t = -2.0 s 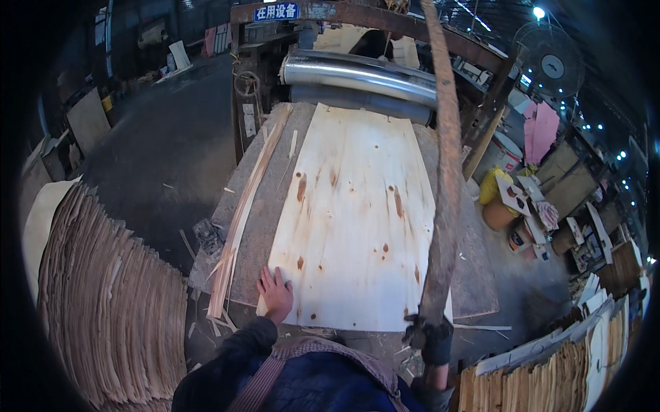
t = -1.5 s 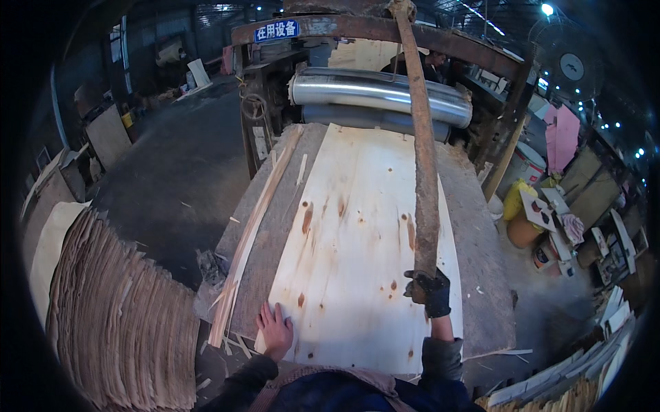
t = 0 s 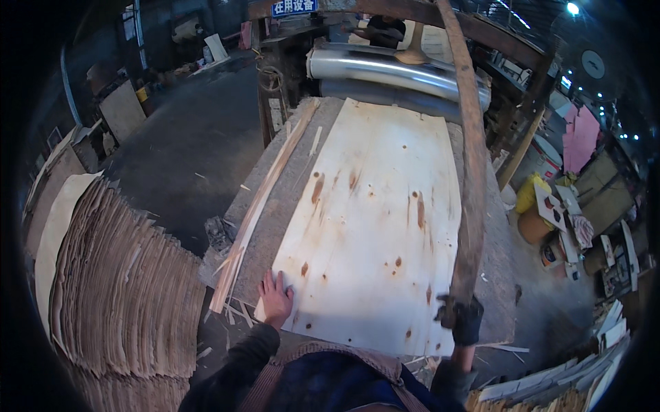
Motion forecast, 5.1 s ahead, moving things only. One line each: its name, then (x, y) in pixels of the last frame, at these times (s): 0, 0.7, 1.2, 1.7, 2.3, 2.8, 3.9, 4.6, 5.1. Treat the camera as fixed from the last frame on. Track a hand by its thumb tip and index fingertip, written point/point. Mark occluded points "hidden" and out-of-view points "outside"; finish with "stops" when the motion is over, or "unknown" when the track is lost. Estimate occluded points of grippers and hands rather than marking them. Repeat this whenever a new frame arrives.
long wooden stick: (473, 154) (484, 240) (480, 258) (480, 258) (480, 258) hidden hidden hidden hidden
right hand: (462, 300)/(450, 295) (477, 342)/(466, 341) (431, 406)/(434, 405) outside unknown

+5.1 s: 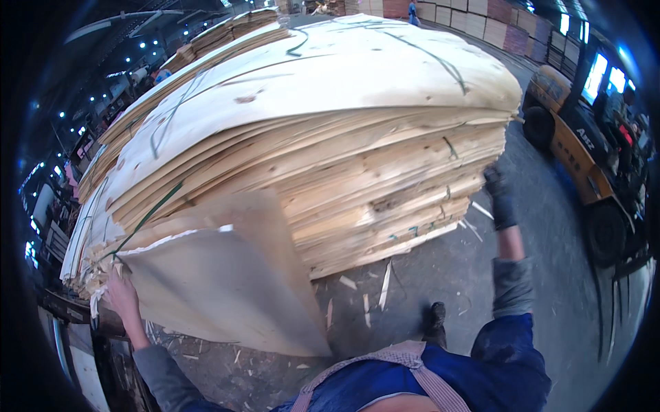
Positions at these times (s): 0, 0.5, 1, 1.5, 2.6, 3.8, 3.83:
bunch of ragged veneer sheets with green strap: (222, 283) (210, 298) stops
bundle of pale veneer sheets: (320, 77) (320, 77) (347, 64) (354, 81) (368, 156) (329, 212) (331, 214)
left hand: (125, 277)/(112, 265) (306, 138)/(262, 153) (309, 65)/(266, 101) (231, 97)/(217, 111) (289, 225)/(295, 206) (251, 332)/(257, 317) (252, 334)/(256, 319)
right hand: (483, 174)/(484, 165) (501, 75)/(491, 76) (504, 54)/(494, 58) (535, 92)/(522, 91) (518, 120)/(500, 119) (506, 271)/(484, 268) (502, 277)/(477, 276)

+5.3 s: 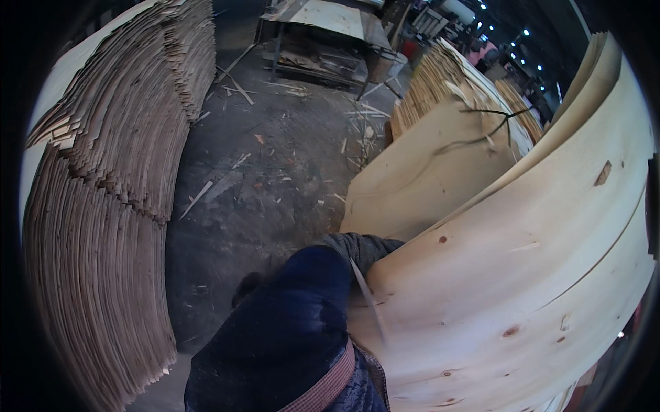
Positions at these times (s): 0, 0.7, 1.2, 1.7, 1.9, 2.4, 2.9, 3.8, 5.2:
bundle of pale veneer sheets: (526, 278) (419, 64) (356, 12) (343, 9) (340, 11) (331, 14) (329, 16) (330, 17) hidden
right hand: (435, 324)/(417, 315) (365, 140)/(352, 149) (340, 66)/(332, 76) (347, 43)/(340, 49) (350, 37)/(344, 44) (358, 34)/(352, 39) (359, 42)/(352, 47) (330, 38)/(327, 39) (329, 32)/(329, 32)

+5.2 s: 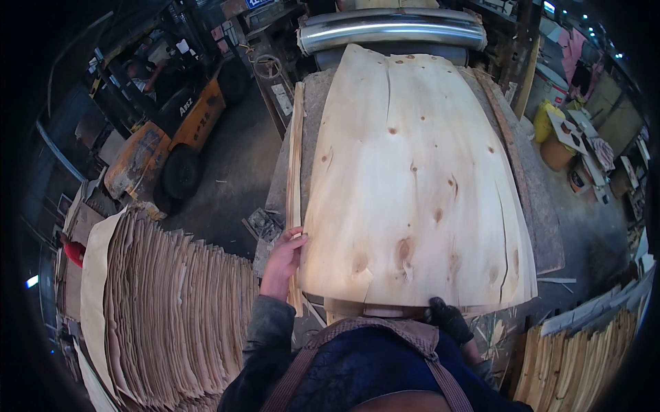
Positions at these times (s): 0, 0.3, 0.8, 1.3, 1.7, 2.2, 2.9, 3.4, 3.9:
knotty veneer sheet: (412, 170) (424, 135) (426, 120) (422, 104) (400, 71) (400, 71) hidden hidden hidden
veneer sheet with long splits: hidden (418, 264) (418, 264) (418, 264) (418, 264) (413, 189) (410, 182) (412, 161) (401, 106)
left hand: (306, 236)/(306, 228) (341, 247)/(325, 232) (356, 262)/(333, 242) (356, 263)/(334, 242) (349, 254)/(326, 241) (330, 241)/(331, 238) (318, 235)/(318, 229) (318, 235)/(320, 231) (317, 240)/(315, 235)
right hand: (428, 313)/(429, 300) (438, 229)/(435, 228) (441, 225)/(430, 214) (437, 186)/(428, 178) (433, 247)/(427, 235) (435, 303)/(428, 309) (431, 321)/(428, 311) (423, 285)/(427, 280) (413, 185)/(405, 178)

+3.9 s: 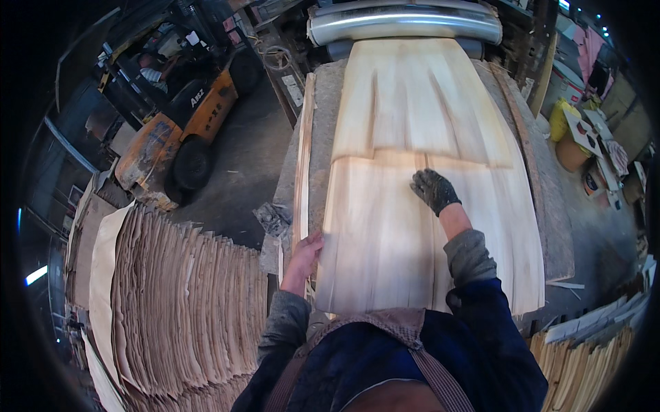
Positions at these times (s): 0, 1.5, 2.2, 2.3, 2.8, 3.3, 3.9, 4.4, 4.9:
streaked pale veneer sheet: (412, 227) (422, 128) (368, 78) (368, 78) (368, 78) hidden hidden hidden hidden
streaked pale veneer sheet: hidden (409, 262) (414, 194) (413, 193) (404, 175) (418, 118) (372, 74) (372, 74) hidden
pale veneer sheet with notched end: hidden hidden hidden hidden (386, 303) (386, 303) (421, 197) (410, 193) (426, 133)
left hand: (322, 238)/(321, 232) (326, 240)/(323, 231) (318, 243)/(320, 231) (317, 240)/(319, 227) (320, 231)/(318, 219) (355, 261)/(334, 245) (333, 251)/(332, 241) (318, 237)/(320, 221) (353, 262)/(337, 246)
right hand: (424, 184)/(415, 176) (430, 197)/(427, 194) (427, 285)/(417, 282) (429, 299)/(419, 297) (439, 281)/(435, 287) (427, 193)/(419, 187) (426, 294)/(416, 290) (440, 311)/(431, 314) (427, 230)/(419, 222)

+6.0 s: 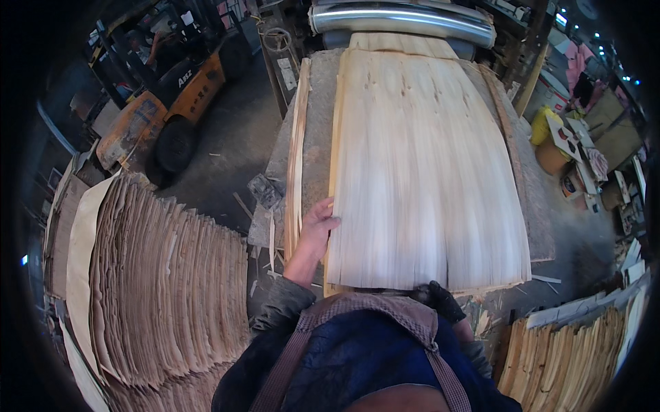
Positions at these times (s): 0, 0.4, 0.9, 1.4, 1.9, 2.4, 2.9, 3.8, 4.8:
veneer sheet with row of small knots: (418, 165) (422, 153) (437, 119) (445, 110) (444, 91) (425, 48) (425, 48) hidden hidden
smooth cream veneer sheet: hidden hidden (408, 244) (408, 244) (408, 244) (408, 244) (420, 164) (416, 98) hidden
veneer sheet with dark bark patch: hidden hidden hidden hidden hidden hidden hidden (408, 218) (419, 163)
left hand: (338, 223)/(338, 200) (327, 211)/(325, 193) (344, 241)/(326, 227) (342, 244)/(325, 229) (336, 242)/(333, 226) (340, 241)/(341, 217) (339, 227)/(342, 198) (346, 244)/(328, 228) (333, 216)/(330, 196)
right hand: (431, 284)/(419, 285) (434, 272)/(432, 275) (429, 200)/(420, 200) (426, 192)/(420, 194) (418, 172)/(409, 162) (420, 227)/(409, 223) (445, 282)/(435, 286) (428, 171)/(419, 169) (434, 286)/(439, 273)

